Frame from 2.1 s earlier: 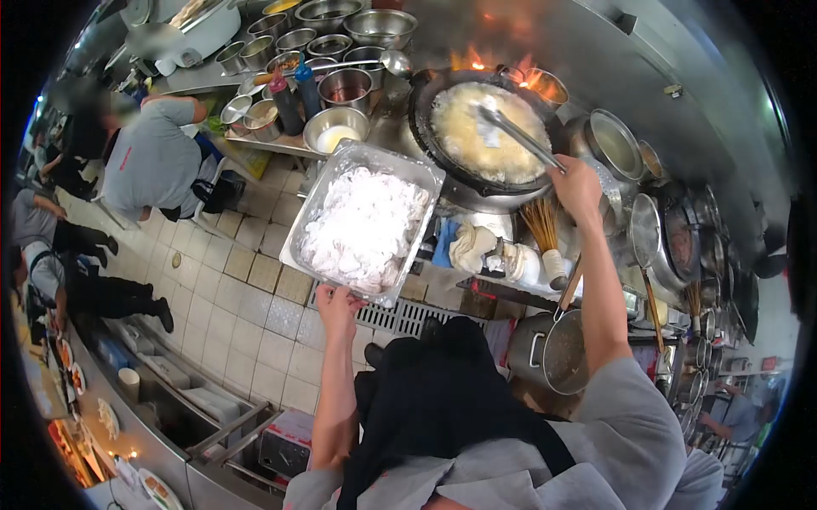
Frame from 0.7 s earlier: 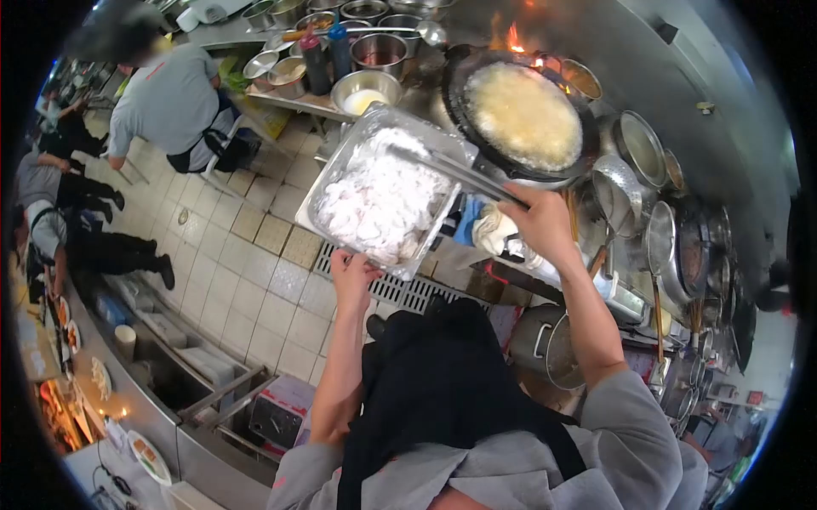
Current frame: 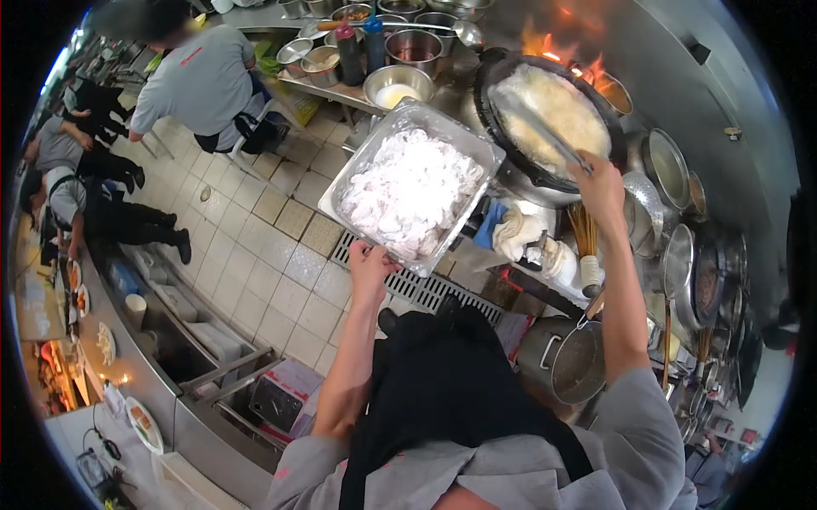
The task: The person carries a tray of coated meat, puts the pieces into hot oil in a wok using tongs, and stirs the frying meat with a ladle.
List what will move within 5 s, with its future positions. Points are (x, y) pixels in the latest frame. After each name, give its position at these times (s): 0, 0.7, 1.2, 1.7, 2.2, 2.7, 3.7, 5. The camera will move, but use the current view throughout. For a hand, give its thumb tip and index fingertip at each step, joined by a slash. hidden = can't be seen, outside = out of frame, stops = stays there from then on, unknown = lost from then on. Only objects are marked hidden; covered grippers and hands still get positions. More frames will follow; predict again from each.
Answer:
metal tongs: (546, 134) (456, 183) (585, 144) (471, 167) (446, 164) (517, 156) (496, 191) (556, 169)
left hand: (383, 245)/(375, 243) (382, 245)/(375, 240) (382, 245)/(375, 242) (386, 244)/(367, 235) (383, 241)/(349, 228) (384, 245)/(355, 229) stops
right hand: (570, 165)/(576, 153) (493, 206)/(499, 197) (603, 172)/(612, 170) (511, 186)/(526, 191) (486, 190)/(491, 188) (552, 201)/(555, 189) (534, 216)/(546, 207) (586, 205)/(591, 192)

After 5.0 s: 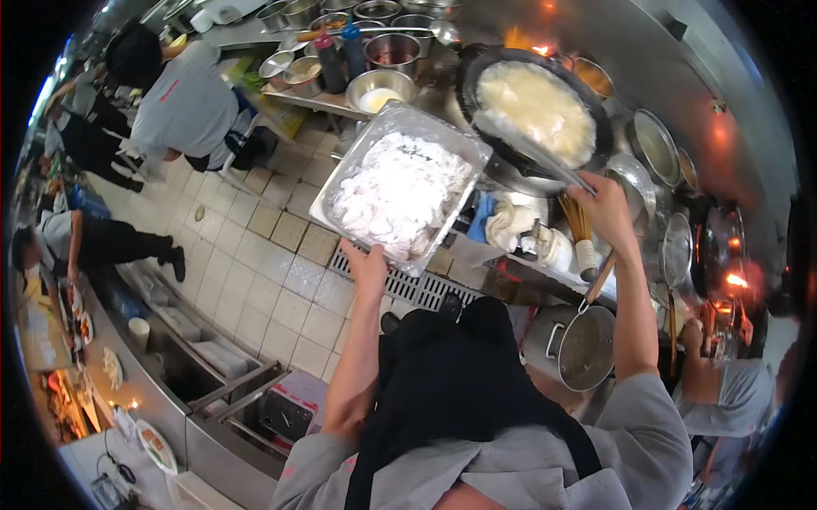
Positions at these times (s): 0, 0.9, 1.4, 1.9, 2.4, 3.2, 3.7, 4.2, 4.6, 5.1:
metal tongs: (540, 156) (463, 185) (586, 104) (560, 102) (448, 157) (478, 179) (562, 120) (567, 94) (500, 171) (478, 171)
right hand: (573, 188)/(577, 175) (503, 211)/(506, 193) (612, 134)/(617, 128) (592, 132)/(596, 129) (485, 160)/(491, 162) (507, 206)/(513, 192) (584, 146)/(588, 143) (588, 122)/(595, 119) (542, 187)/(545, 179) (515, 182)/(519, 179)

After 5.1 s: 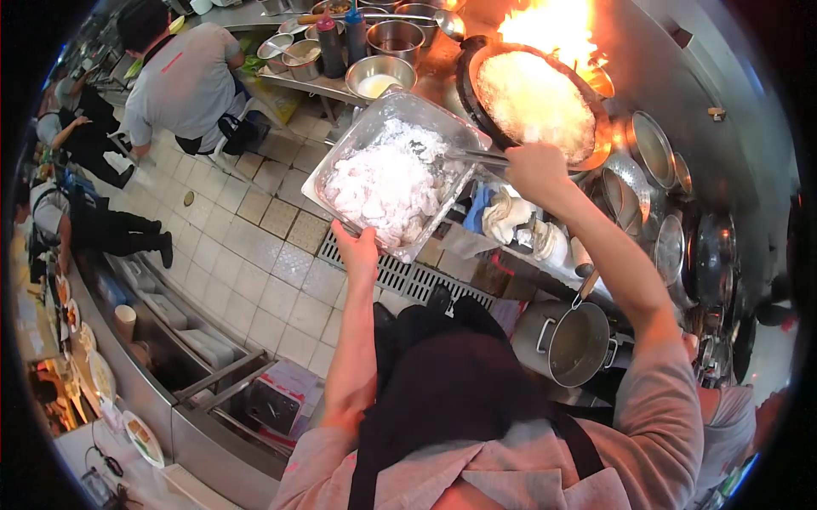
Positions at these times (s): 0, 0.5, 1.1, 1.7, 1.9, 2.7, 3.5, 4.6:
metal tongs: (479, 158) (576, 129) (439, 211) (569, 151) (596, 162) (495, 190) (562, 143) (466, 205)
left hand: (372, 229)/(346, 213) (367, 231)/(345, 218) (372, 225)/(358, 220) (373, 225)/(360, 221) stops
right hand: (516, 172)/(520, 168) (603, 154)/(605, 150) (483, 241)/(483, 218) (595, 194)/(604, 179) (618, 196)/(624, 187) (533, 207)/(537, 189) (596, 181)/(602, 170) (500, 232)/(504, 218)

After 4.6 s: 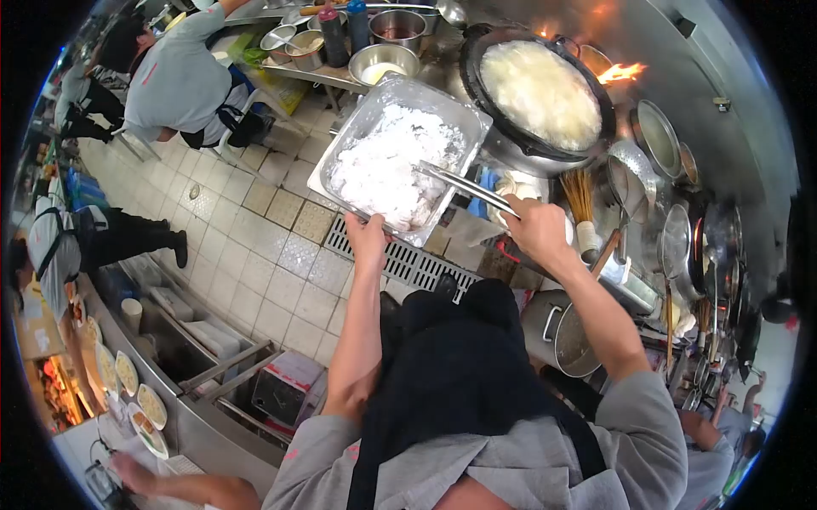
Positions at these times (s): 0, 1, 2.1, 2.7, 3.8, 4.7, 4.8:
metal tray of coated meat: (400, 158) (400, 158) (397, 160) (397, 158) (276, 400) hidden hidden
metal tongs: (470, 189) (550, 133) (525, 169) (536, 152) (582, 114) (671, 171) (677, 176)
left hand: (380, 213)/(370, 207) (380, 214)/(370, 205) (381, 210)/(372, 207) (380, 216)/(370, 213) (320, 462)/(308, 456) unknown
right hand: (504, 216)/(508, 202) (597, 180)/(600, 167) (566, 202)/(573, 183) (576, 185)/(579, 169) (600, 156)/(608, 149) unknown

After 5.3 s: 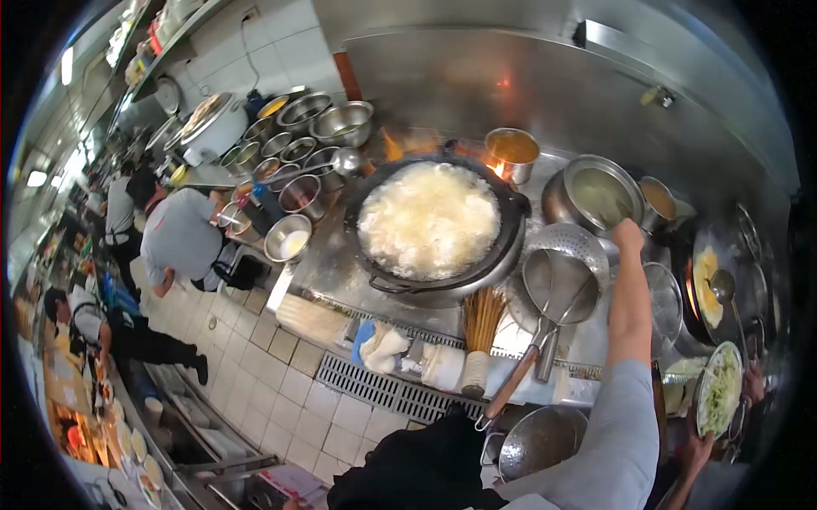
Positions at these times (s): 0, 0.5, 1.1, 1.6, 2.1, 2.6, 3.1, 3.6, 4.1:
metal tongs: (622, 214) (625, 259) (483, 494) (466, 464) hidden hidden hidden hidden hidden
left hand: (308, 502)/(306, 496) (296, 474)/(292, 468) (274, 475)/(273, 469) (271, 488)/(271, 483) (261, 471)/(261, 467) (226, 458)/(228, 457) (192, 384)/(195, 385) (175, 256)/(177, 250) (175, 243)/(175, 241)
right hand: (620, 228)/(621, 230) (629, 287)/(634, 291) outside (442, 486)/(458, 470) (363, 463)/(375, 459) (285, 363)/(294, 362) (254, 278)/(257, 282) (279, 238)/(282, 237) (289, 249)/(291, 246)

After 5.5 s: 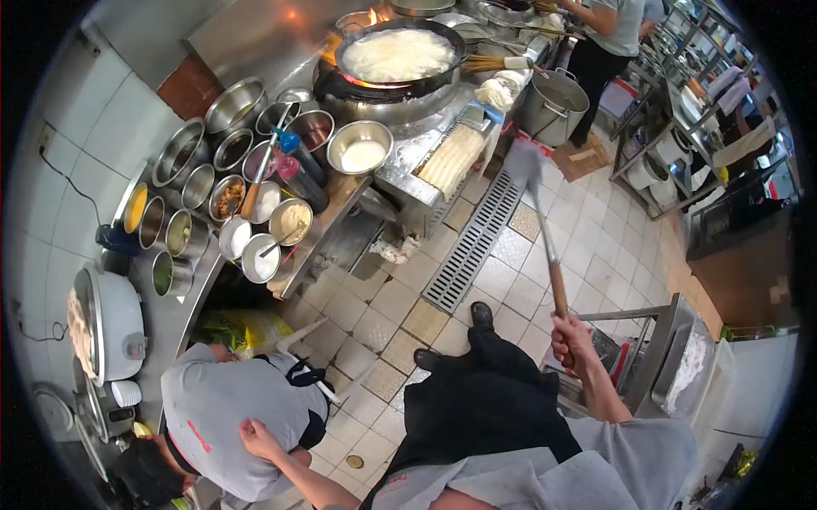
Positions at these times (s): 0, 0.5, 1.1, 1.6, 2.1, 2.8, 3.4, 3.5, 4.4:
long metal spatula ladle with wooden handle: (548, 242) (526, 39) (502, 5) (508, 27) (501, 43) (523, 14) outside outside (480, 11)
left hand: (253, 421)/(247, 420) (356, 373)/(345, 369) (527, 357)/(520, 363) (566, 304)/(559, 307) (594, 262)/(586, 267) (597, 240)/(592, 245) (601, 230)/(595, 233) (600, 231)/(594, 234) (617, 241)/(612, 245)
right hand: (555, 315)/(552, 317) (578, 76)/(582, 76) outside/(535, 0) (528, 26)/(539, 24) (517, 51)/(516, 53) (557, 23)/(543, 15) outside outside (507, 13)/(497, 11)

